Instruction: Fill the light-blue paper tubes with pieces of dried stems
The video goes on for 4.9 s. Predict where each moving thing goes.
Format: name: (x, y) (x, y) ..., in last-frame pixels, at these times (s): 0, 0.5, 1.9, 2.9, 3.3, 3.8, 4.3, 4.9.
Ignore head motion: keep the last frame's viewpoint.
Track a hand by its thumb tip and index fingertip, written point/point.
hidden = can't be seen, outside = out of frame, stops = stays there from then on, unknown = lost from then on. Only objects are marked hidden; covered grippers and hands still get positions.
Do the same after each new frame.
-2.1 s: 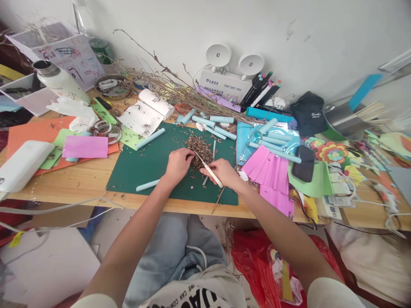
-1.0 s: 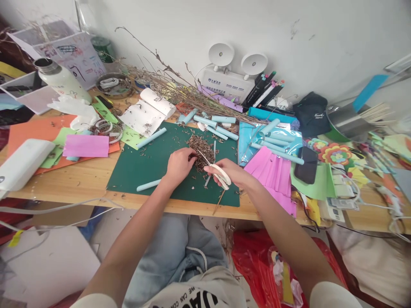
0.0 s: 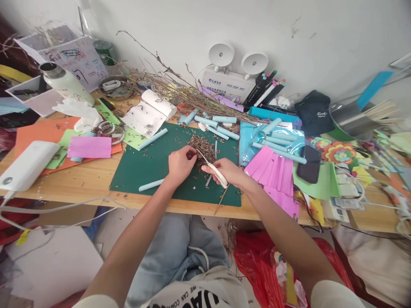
right hand: (200, 168)/(212, 178) (200, 169)/(214, 179) (200, 169)/(212, 178) (209, 170)/(222, 178) (206, 171)/(218, 178) (199, 169)/(211, 178) stops

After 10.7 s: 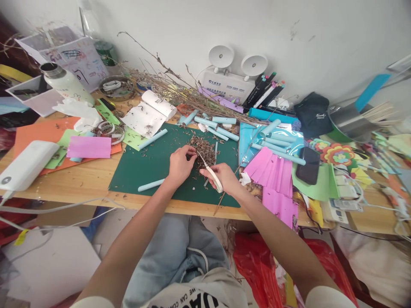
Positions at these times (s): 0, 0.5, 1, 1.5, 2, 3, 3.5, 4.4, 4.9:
white-handled scissors: (209, 170) (209, 170) (210, 170) (226, 171) (229, 169) (217, 163) (217, 164) (228, 169) (229, 161)
left hand: (194, 156)/(196, 152) (195, 156)/(196, 151) (192, 154)/(195, 147) (200, 167)/(198, 141) (205, 166)/(206, 142) (192, 155)/(196, 148) (194, 156)/(198, 148) (192, 161)/(193, 147) (192, 153)/(194, 154)
right hand: (199, 170)/(211, 182) (198, 170)/(210, 181) (200, 171)/(212, 182) (218, 174)/(222, 182) (219, 171)/(223, 178) (220, 167)/(223, 163) (220, 166)/(222, 164) (226, 172)/(230, 173) (225, 164)/(228, 161)

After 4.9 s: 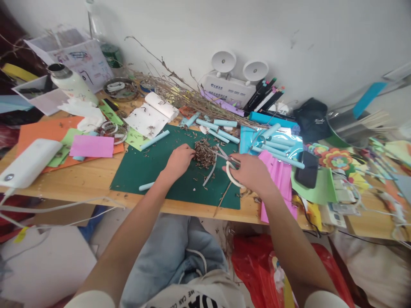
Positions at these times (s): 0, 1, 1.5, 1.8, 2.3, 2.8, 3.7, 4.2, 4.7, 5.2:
white-handled scissors: (230, 163) (214, 173) (216, 172) (214, 172) (213, 174) (215, 171) (214, 170) (212, 170) stops
right hand: (226, 166)/(229, 164) (204, 173)/(207, 178) (205, 172)/(211, 180) (203, 171)/(208, 179) (203, 172)/(210, 182) (204, 171)/(210, 182) (203, 169)/(210, 181) (201, 169)/(208, 181) stops

